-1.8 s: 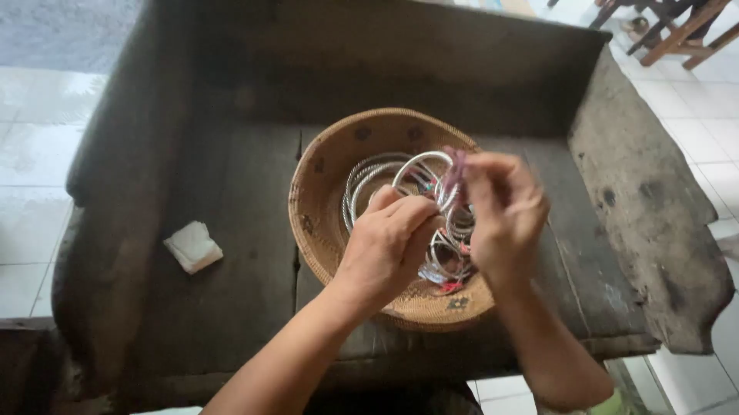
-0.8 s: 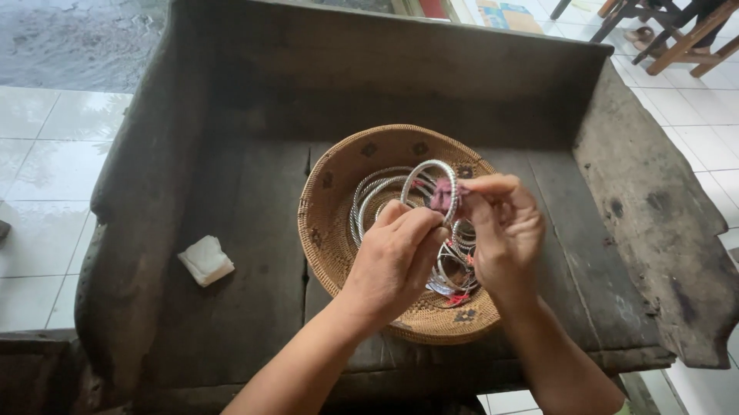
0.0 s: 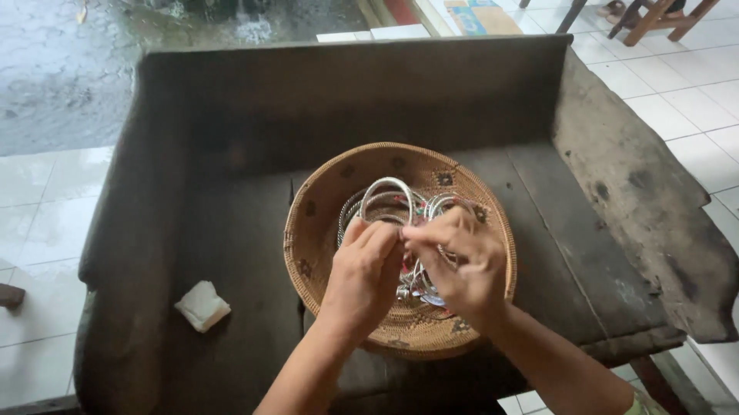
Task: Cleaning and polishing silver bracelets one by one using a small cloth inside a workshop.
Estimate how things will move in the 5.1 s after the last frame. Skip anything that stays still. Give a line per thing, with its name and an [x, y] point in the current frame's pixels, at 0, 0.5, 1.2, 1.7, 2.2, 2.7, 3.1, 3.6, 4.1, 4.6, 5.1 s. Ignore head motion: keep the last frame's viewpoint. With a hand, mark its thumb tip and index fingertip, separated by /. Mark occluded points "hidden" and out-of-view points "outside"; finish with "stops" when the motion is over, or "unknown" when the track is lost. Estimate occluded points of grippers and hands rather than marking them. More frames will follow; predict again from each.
twisted silver bracelet: [388, 206] [388, 205] [383, 206] [379, 204] [395, 214] [398, 216] [391, 209] [412, 225] [404, 206] [397, 210] [412, 222]
small purple polishing cloth: [409, 233] [409, 230] [432, 203] [414, 215] [430, 197] [429, 195] [422, 213] [434, 203] [433, 197] [414, 203] [427, 207]
left hand: [405, 241]/[404, 251] [408, 241]/[401, 253] [410, 241]/[405, 251] [409, 242]/[401, 245] [419, 246]/[415, 257] [417, 248]/[416, 255] [409, 247]/[408, 252] [422, 260]/[416, 271] [409, 240]/[407, 241] [397, 240]/[405, 246] [390, 240]/[406, 248]
right hand: [414, 238]/[404, 234] [411, 234]/[413, 245] [453, 208]/[452, 189] [410, 241]/[408, 229] [437, 210]/[431, 205] [440, 199]/[435, 191] [430, 221]/[433, 213] [445, 194]/[439, 194] [452, 194]/[449, 193] [421, 198]/[417, 194] [440, 203]/[431, 199]

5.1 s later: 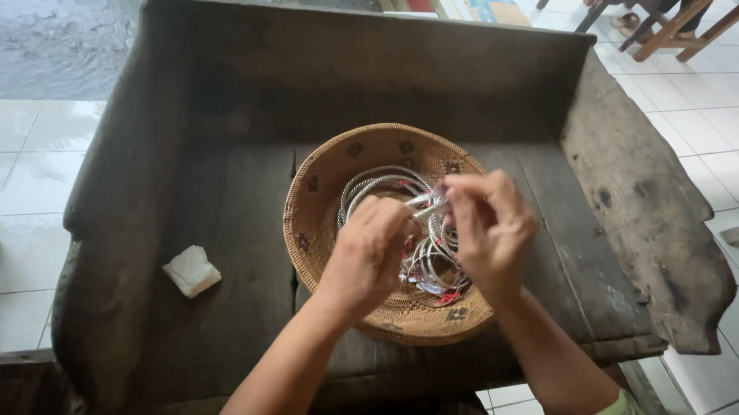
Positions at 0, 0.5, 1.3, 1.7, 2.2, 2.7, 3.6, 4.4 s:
twisted silver bracelet: [425, 205] [424, 203] [409, 192] [417, 196] [417, 196] [419, 203] [429, 197] [433, 198]
small purple polishing cloth: [442, 191] [446, 183] [439, 194] [442, 177] [412, 215] [440, 183] hidden [426, 195]
left hand: [400, 222]/[415, 232] [413, 224]/[422, 223] [412, 225]/[425, 229] [422, 233]/[427, 237] [410, 228]/[418, 235] [413, 230]/[419, 243] [417, 228]/[403, 253] [408, 219]/[410, 244]
right hand: [457, 188]/[447, 184] [455, 194]/[450, 184] [456, 193]/[435, 188] [462, 173]/[440, 168] [431, 234]/[398, 223] [467, 188]/[436, 178] [455, 224]/[429, 209] [438, 199]/[419, 182]

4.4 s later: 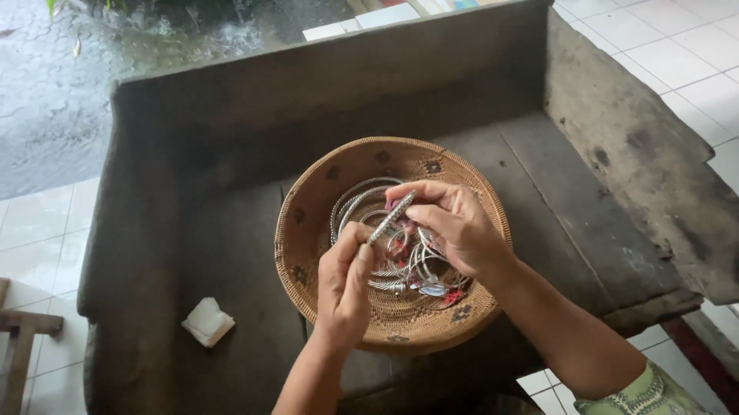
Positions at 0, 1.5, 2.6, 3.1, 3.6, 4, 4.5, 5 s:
small purple polishing cloth: [397, 209] [391, 196] [397, 197] [401, 184] [382, 217] [382, 207] [376, 231] [383, 211]
left hand: [367, 247]/[381, 266] [389, 248]/[398, 259] [383, 248]/[402, 250] [387, 242]/[396, 245] [387, 242]/[397, 251] stops
right hand: [409, 211]/[388, 198] [422, 200]/[381, 191] [407, 201]/[389, 190] [413, 199]/[399, 179] [399, 227]/[376, 227] [401, 215]/[377, 217] [397, 252]/[367, 246] [402, 218]/[380, 219]

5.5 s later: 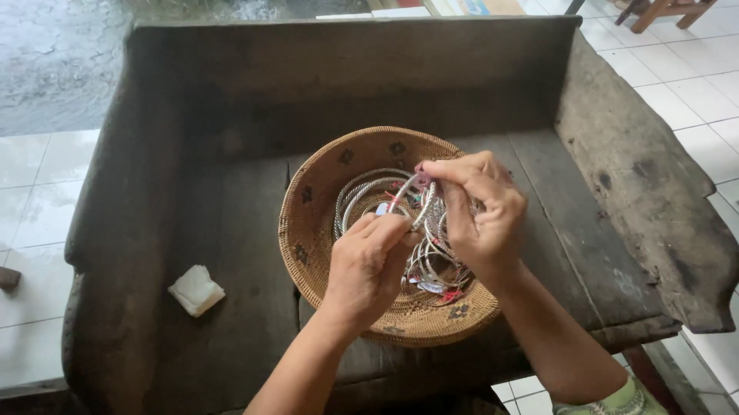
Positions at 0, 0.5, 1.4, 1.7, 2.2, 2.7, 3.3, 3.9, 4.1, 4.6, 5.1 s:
twisted silver bracelet: [411, 201] [416, 203] [401, 212] [398, 229] [385, 233] [400, 242] [379, 228] [401, 245] [388, 231] [380, 237] [395, 243]
small purple polishing cloth: [423, 175] [422, 174] [409, 198] [403, 199] [383, 216] [393, 208] [383, 222] [399, 200] [395, 220] [385, 230] [390, 212]
left hand: [411, 232]/[415, 244] [406, 230]/[416, 245] [388, 213]/[405, 184] [421, 238]/[413, 189] [398, 253]/[388, 192] [391, 264]/[398, 198] [371, 254]/[376, 179] [387, 261]/[382, 160] [375, 253]/[357, 155] [381, 254]/[360, 156] [390, 256]/[398, 197]
right hand: [448, 173]/[420, 171] [442, 179]/[422, 171] [416, 206]/[409, 196] [416, 206]/[405, 196] [410, 228]/[383, 219] [412, 210]/[388, 208] [415, 238]/[385, 236] [414, 209]/[391, 212] [418, 227]/[393, 227] [412, 252]/[390, 236] [413, 212]/[386, 215]

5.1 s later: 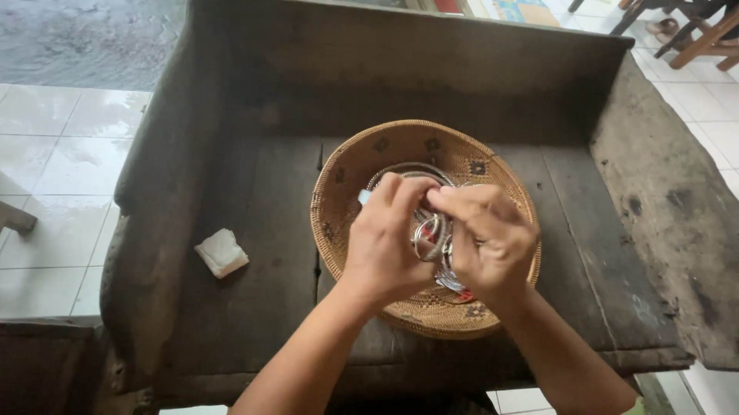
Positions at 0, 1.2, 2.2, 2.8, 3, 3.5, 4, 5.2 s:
twisted silver bracelet: [427, 233] [441, 244] [417, 219] [428, 231] stops
small purple polishing cloth: [431, 201] hidden [429, 213] [437, 202] [429, 214] [427, 207] [426, 207] [428, 216]
left hand: [419, 246]/[439, 187] [418, 252]/[453, 174] [418, 243]/[429, 159] [436, 262]/[449, 173] [445, 264]/[453, 181] [431, 253]/[446, 191] [439, 257]/[451, 190] [429, 256]/[414, 144]
right hand: [452, 204]/[427, 202] [442, 199]/[438, 206] [447, 232]/[419, 221] [454, 215]/[438, 200] [440, 216]/[432, 207] [453, 205]/[425, 203] [453, 209]/[424, 206] [455, 213]/[429, 212]

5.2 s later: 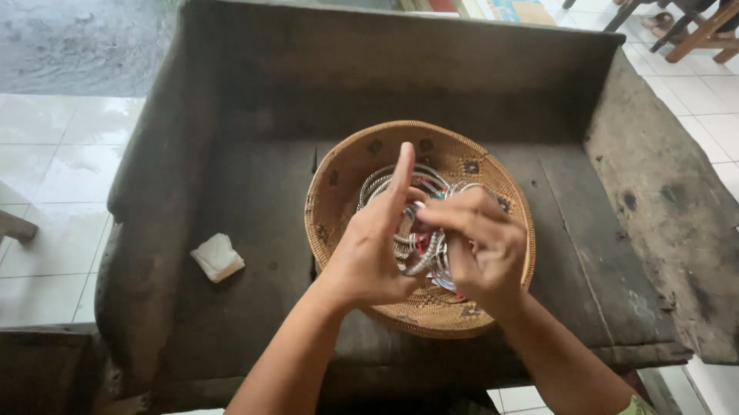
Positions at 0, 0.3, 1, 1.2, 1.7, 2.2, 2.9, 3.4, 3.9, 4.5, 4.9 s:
twisted silver bracelet: [419, 240] [409, 229] [406, 224] [411, 235] [415, 215] [417, 228] [423, 236] [394, 210] [421, 226] [398, 224] [400, 231]
small purple polishing cloth: [420, 219] [409, 221] [400, 219] [410, 215] [397, 234] [419, 210] [418, 207] [404, 214] [421, 198] [422, 212] [417, 213]
left hand: [423, 259]/[404, 148] [416, 251]/[391, 141] [415, 244]/[429, 187] [415, 249]/[432, 191] [415, 245]/[431, 191] [403, 246]/[410, 152] [399, 250]/[416, 151] [375, 229]/[356, 134] [419, 246]/[442, 184] [421, 255]/[451, 216] [418, 257]/[440, 237]
right hand: [447, 216]/[421, 215] [445, 224]/[415, 220] [423, 228]/[406, 223] [446, 214]/[422, 212] [430, 242]/[398, 240] [455, 216]/[416, 204] [434, 219]/[411, 216] [431, 231]/[397, 215] [439, 201]/[420, 187] [440, 206]/[420, 192] [433, 209]/[413, 197]

